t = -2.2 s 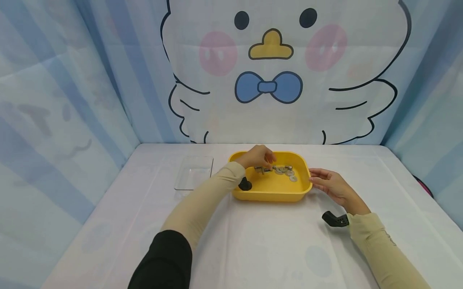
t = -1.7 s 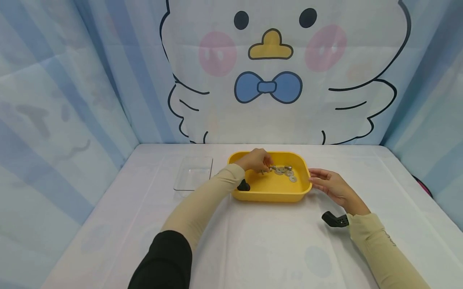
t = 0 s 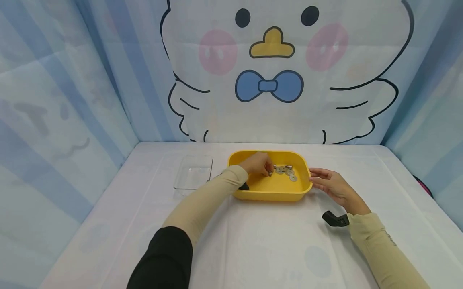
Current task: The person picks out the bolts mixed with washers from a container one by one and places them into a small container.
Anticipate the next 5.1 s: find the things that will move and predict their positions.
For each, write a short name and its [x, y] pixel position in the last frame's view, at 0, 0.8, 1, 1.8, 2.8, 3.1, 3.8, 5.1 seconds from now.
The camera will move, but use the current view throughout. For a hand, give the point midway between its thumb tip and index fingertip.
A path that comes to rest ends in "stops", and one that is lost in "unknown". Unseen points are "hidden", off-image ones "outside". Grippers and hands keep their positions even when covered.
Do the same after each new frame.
short silver bolt: hidden hidden hidden [274, 166] [270, 159] [270, 157] [261, 153] [229, 151]
left hand: [272, 174] [273, 175] [273, 174] [277, 165] [276, 155] [276, 154] [267, 149] [235, 146]

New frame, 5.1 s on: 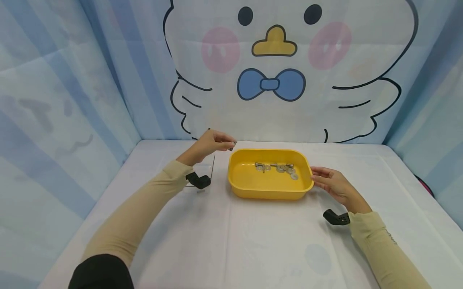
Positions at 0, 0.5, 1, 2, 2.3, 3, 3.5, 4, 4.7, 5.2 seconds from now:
short silver bolt: [231, 149] [218, 151] [208, 156] [194, 163] [192, 165] [193, 166] [202, 176] stops
left hand: [237, 144] [223, 146] [212, 150] [199, 157] [197, 159] [197, 162] [197, 160] [199, 160] [209, 153] [219, 147]

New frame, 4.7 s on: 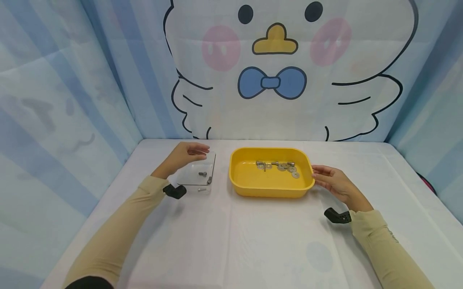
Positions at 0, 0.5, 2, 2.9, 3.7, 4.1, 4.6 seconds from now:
left hand: [210, 152] [219, 146] [269, 143] [272, 155] [271, 158] [271, 162] [270, 165]

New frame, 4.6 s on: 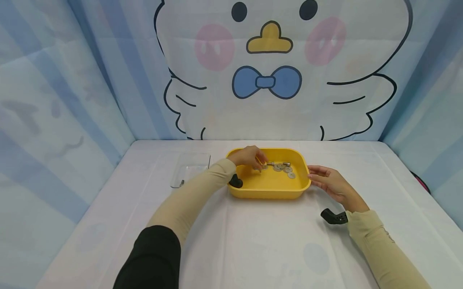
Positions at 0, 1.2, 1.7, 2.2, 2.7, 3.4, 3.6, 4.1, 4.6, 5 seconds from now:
long thin silver bolt: [260, 169] [262, 169] [262, 169] [261, 169] [262, 170] [266, 172] [266, 173] [267, 173] [268, 173] [269, 170]

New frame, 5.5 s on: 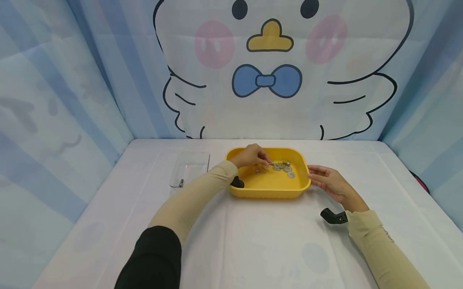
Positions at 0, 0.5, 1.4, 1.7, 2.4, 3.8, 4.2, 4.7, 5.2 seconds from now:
long thin silver bolt: [273, 164] [275, 156] [272, 149] [267, 146] [245, 141] [203, 148] [196, 158] [192, 165] [192, 167]
left hand: [270, 164] [273, 157] [270, 150] [265, 147] [242, 142] [201, 149] [197, 153] [197, 160] [197, 164]

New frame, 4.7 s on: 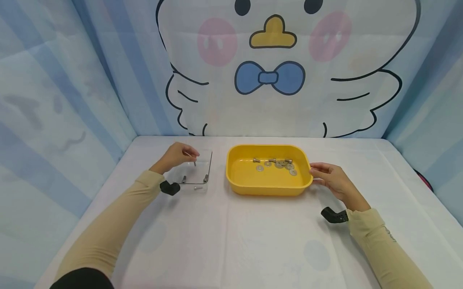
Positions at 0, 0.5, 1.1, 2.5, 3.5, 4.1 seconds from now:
long thin silver bolt: [195, 162] [194, 165] [200, 172] [200, 172] hidden hidden
left hand: [199, 157] [199, 161] [200, 162] [226, 143] [255, 145] [261, 150]

